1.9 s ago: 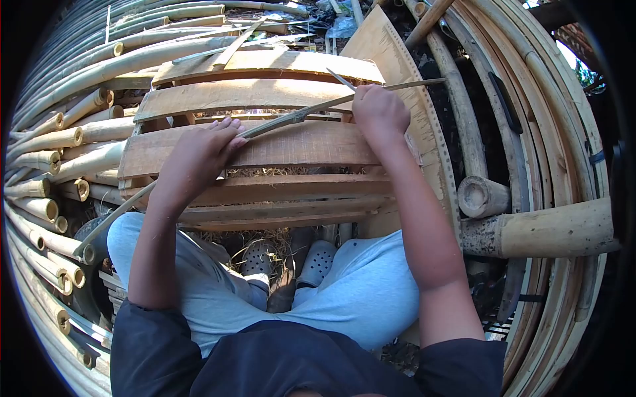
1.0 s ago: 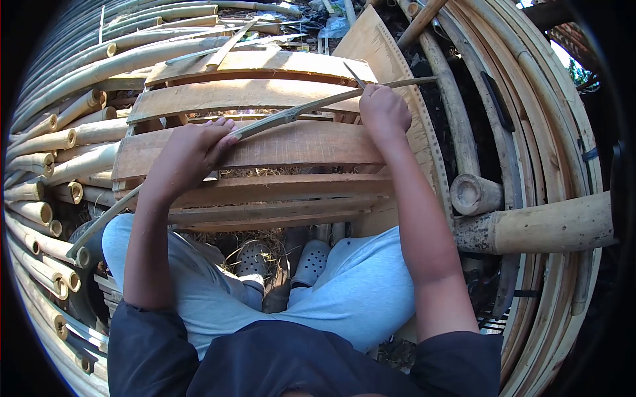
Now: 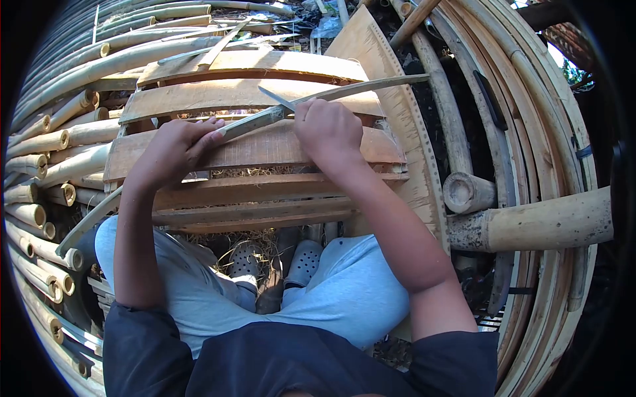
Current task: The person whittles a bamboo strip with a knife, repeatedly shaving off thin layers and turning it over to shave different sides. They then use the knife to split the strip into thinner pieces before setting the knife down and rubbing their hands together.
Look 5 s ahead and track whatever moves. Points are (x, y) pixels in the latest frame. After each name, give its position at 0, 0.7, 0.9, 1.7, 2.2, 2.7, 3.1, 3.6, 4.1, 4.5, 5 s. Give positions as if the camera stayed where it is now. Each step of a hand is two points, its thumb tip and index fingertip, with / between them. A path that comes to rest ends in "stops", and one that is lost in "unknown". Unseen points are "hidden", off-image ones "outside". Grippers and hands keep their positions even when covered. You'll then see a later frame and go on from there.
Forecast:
long thin bamboo strip: (265, 118) (261, 119) (262, 118) (254, 126) (254, 126) (254, 127) (256, 125) (257, 125) (258, 126) (262, 124) (264, 122)
knife with pink patterned handle: (294, 107) (296, 112) (326, 91) (278, 112) (277, 118) (277, 115) (293, 108) (282, 114) (283, 113) (321, 94) (311, 107)
right hand: (310, 101)/(318, 120) (308, 103)/(318, 123) (334, 87)/(339, 110) (286, 105)/(294, 131) (287, 112)/(298, 138) (288, 111)/(298, 136) (307, 102)/(315, 124) (300, 106)/(308, 129) (297, 105)/(307, 130) (330, 89)/(336, 110) (323, 100)/(331, 119)

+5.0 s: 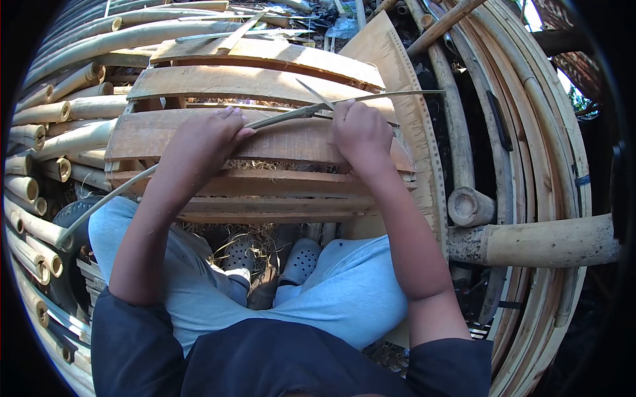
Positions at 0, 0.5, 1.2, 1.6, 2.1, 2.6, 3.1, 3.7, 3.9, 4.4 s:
long thin bamboo strip: (286, 116) (289, 116) (267, 129) (249, 144) stops
knife with pink patterned handle: (332, 106) (399, 93) (378, 100) (348, 108) (360, 92) (404, 91) (399, 93) (395, 92) (393, 92) (388, 93)
left hand: (246, 132)/(237, 123) (246, 135)/(239, 125) (213, 153)/(220, 135) (219, 163)/(217, 142) (258, 150)/(252, 135) (261, 151)/(255, 136) (256, 152)/(258, 131) stops
right hand: (346, 101)/(350, 121) (406, 90)/(403, 106) (355, 108)/(375, 106) (354, 116)/(348, 106) (351, 106)/(355, 105) (403, 86)/(368, 87) (396, 89)/(366, 92) (392, 90)/(362, 94) (390, 91)/(360, 96) (385, 92)/(357, 100)

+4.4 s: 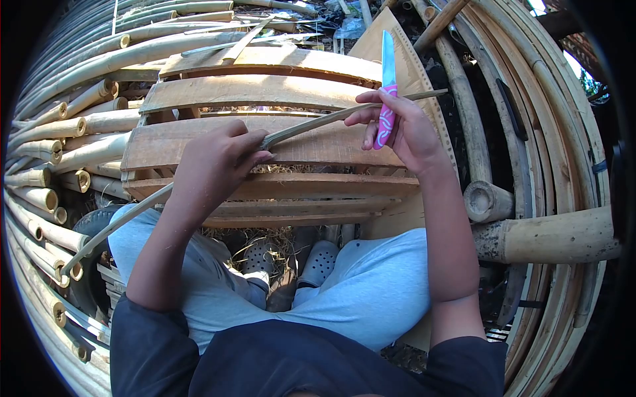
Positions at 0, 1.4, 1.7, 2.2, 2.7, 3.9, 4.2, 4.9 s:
long thin bamboo strip: (253, 147) (255, 143) (257, 146) (259, 146) (259, 145) (271, 156) (272, 158) (280, 157)
knife with pink patterned handle: (389, 88) (297, 120) (279, 129) (280, 132) (296, 124) (285, 146) (285, 149) (312, 134)
left hand: (263, 157)/(264, 135) (255, 151)/(246, 144) (259, 155)/(243, 150) (259, 155)/(247, 147) (259, 154)/(253, 144) (273, 166)/(260, 160) (276, 167)/(263, 163) (285, 167)/(268, 162)
right hand: (386, 88)/(359, 98) (319, 132)/(324, 130) (296, 143)/(300, 141) (298, 145)/(302, 142) (304, 134)/(318, 135) (307, 129)/(316, 154) (302, 132)/(313, 156) (326, 121)/(336, 147)

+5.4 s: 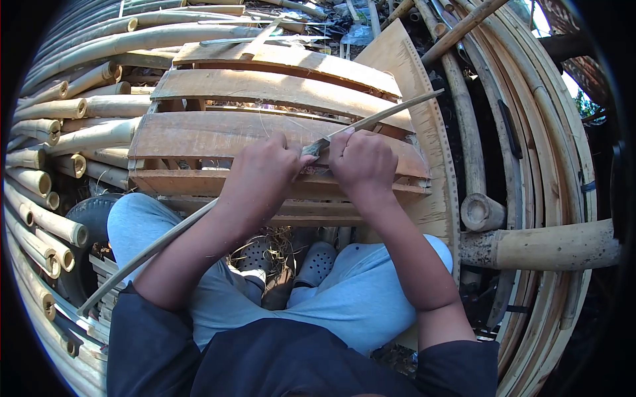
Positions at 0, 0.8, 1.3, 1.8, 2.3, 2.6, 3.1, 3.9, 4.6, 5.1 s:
knife with pink patterned handle: (330, 142) (338, 135) (378, 121) (354, 136) (394, 113) (400, 114) (378, 131) (366, 131) (389, 118) (367, 133)
right hand: (345, 130)/(350, 152) (356, 125)/(358, 149) (384, 117)/(386, 139) (367, 128)/(372, 150) (400, 110)/(401, 130) (410, 112)/(409, 129) (384, 129)/(388, 146) (385, 118)/(390, 136) (398, 111)/(400, 127) (387, 119)/(391, 138)

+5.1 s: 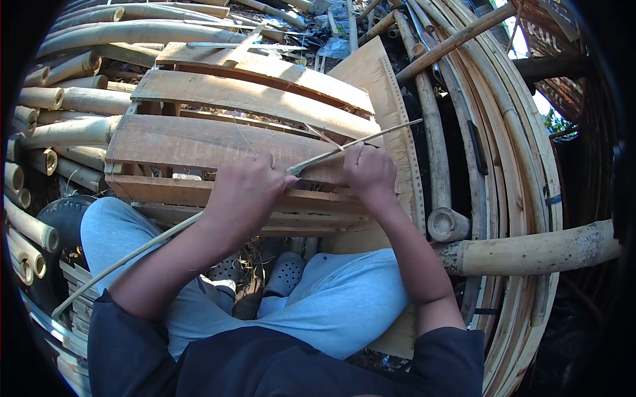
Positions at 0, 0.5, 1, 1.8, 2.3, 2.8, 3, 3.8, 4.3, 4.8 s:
knife with pink patterned handle: (342, 149) (366, 136) (373, 138) (369, 137) (402, 129) (385, 131) (398, 131) (308, 167) (316, 165) (334, 150)
right hand: (363, 137)/(364, 154) (379, 131)/(379, 148) (382, 133)/(382, 148) (380, 133)/(382, 147) (412, 126)/(407, 140) (400, 125)/(399, 137) (408, 128)/(404, 142) (323, 162)/(327, 182) (331, 161)/(331, 182) (339, 151)/(340, 172)

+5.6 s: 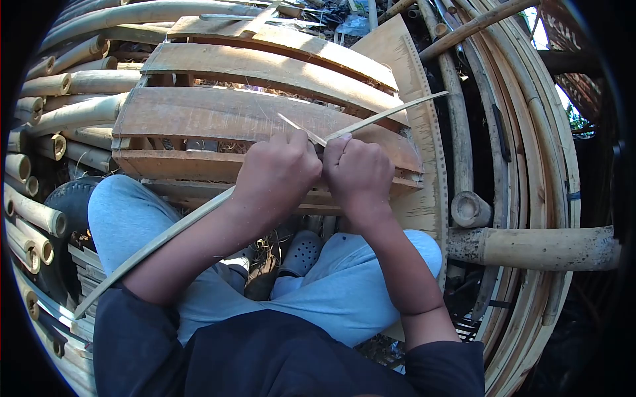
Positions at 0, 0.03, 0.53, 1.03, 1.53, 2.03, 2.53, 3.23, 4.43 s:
knife with pink patterned handle: (324, 144) (327, 146) (332, 144) (345, 136) (331, 134) (340, 135) (344, 132) (337, 136) (364, 118)
left hand: (298, 159)/(295, 154) (295, 159)/(296, 155) (318, 162)/(297, 157) (320, 156)/(297, 150) (316, 152)/(294, 150) (320, 155)/(299, 149) (318, 147)/(291, 146) (318, 152)/(295, 150) (319, 145)/(296, 145)
right hand: (339, 135)/(342, 158) (340, 136)/(342, 159) (346, 135)/(351, 162) (359, 128)/(357, 150) (348, 128)/(350, 152) (353, 129)/(356, 153) (360, 125)/(359, 149) (346, 127)/(348, 154) (377, 118)/(373, 144)

